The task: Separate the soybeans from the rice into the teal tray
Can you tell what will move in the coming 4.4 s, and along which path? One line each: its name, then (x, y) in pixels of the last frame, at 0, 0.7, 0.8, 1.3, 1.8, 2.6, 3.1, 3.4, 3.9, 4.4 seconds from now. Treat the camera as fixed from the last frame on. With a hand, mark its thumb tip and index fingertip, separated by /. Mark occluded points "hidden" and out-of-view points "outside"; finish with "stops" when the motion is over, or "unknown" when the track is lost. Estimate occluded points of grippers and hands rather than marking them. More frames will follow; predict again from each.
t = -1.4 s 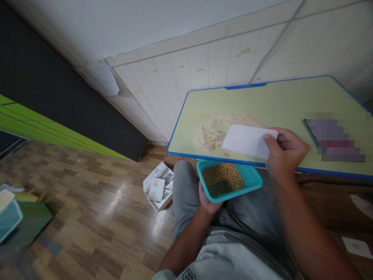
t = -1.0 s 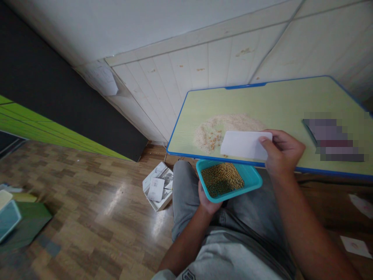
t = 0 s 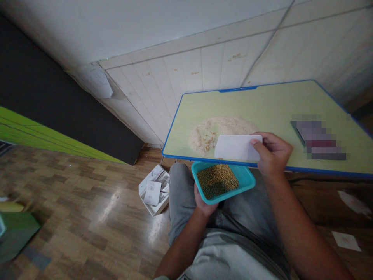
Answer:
white plastic scraper card: (238, 148) (245, 135) (251, 129) (246, 127) (236, 125) (229, 130) (230, 132) (229, 134) (231, 132) (234, 126)
right hand: (249, 139)/(251, 139) (260, 127)/(264, 126) (266, 123)/(270, 123) (260, 120)/(264, 120) (245, 122)/(247, 119) (238, 125)/(239, 123) (238, 126)/(239, 124) (237, 126)/(238, 124) (239, 125)/(241, 124) (242, 122)/(243, 119)

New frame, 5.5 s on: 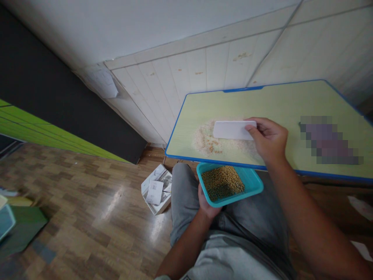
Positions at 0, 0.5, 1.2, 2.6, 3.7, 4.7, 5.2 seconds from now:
white plastic scraper card: (234, 130) (234, 132) (235, 135) (236, 142) (240, 143) (214, 144) (214, 146)
teal tray with beans: (229, 183) (228, 183) (228, 183) (227, 182) (226, 182) (216, 179) (212, 178)
right hand: (245, 125)/(245, 122) (244, 127)/(244, 124) (244, 127)/(244, 125) (243, 131)/(243, 129) (248, 131)/(249, 130) (222, 140)/(221, 138) (223, 142)/(220, 140)

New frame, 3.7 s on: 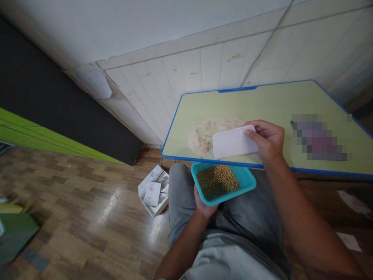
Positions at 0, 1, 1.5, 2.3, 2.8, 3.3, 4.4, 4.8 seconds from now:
white plastic scraper card: (235, 142) (209, 144) (209, 146) (229, 137) (228, 139) (227, 141) (233, 144) (231, 144)
teal tray with beans: (223, 181) (213, 179) (208, 177) (218, 181) stops
right hand: (242, 131)/(243, 129) (217, 140)/(216, 138) (218, 142)/(215, 140) (239, 131)/(240, 128) (237, 132)/(238, 129) (236, 134)/(237, 131) (241, 134)/(241, 133) (238, 134)/(239, 134)

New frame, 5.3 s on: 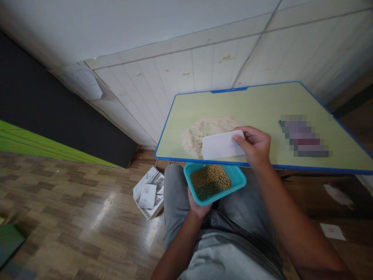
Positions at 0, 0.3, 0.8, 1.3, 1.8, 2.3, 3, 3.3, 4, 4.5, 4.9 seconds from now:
white plastic scraper card: (223, 145) (218, 145) (216, 147) (227, 139) (220, 145) (220, 144) (218, 146) (220, 144) (221, 146) (217, 152) (230, 148)
right hand: (230, 135)/(231, 134) (226, 138)/(227, 136) (223, 142)/(223, 138) (235, 132)/(236, 130) (227, 138)/(227, 135) (228, 137)/(227, 134) (225, 139)/(225, 136) (228, 137)/(228, 134) (227, 137)/(229, 134) (226, 148)/(226, 145) (240, 144)/(242, 142)

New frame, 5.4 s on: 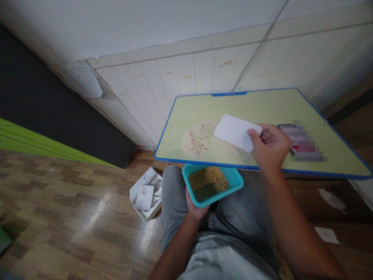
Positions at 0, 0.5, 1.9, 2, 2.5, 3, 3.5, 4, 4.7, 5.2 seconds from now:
white plastic scraper card: (238, 133) (225, 133) (223, 137) (222, 138) (223, 145) (225, 151) (227, 152) (221, 152) (217, 152) (228, 152)
right hand: (247, 129)/(251, 129) (235, 129)/(235, 127) (232, 132)/(233, 130) (232, 134)/(231, 132) (232, 139)/(232, 138) (234, 145)/(234, 144) (237, 146)/(239, 145) (231, 146)/(231, 146) (227, 147)/(226, 147) (239, 148)/(239, 147)

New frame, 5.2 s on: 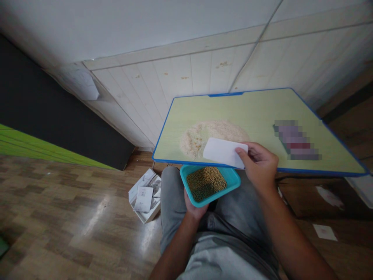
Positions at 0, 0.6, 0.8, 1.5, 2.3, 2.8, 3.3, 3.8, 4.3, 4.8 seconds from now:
white plastic scraper card: (225, 152) (223, 147) (224, 147) (221, 148) (220, 153) (218, 151) (225, 136) (219, 135) stops
right hand: (235, 148)/(236, 147) (233, 143)/(233, 141) (234, 143)/(234, 142) (231, 143)/(232, 142) (231, 148)/(232, 147) (229, 148)/(228, 148) (236, 134)/(237, 134) (227, 129)/(226, 129) stops

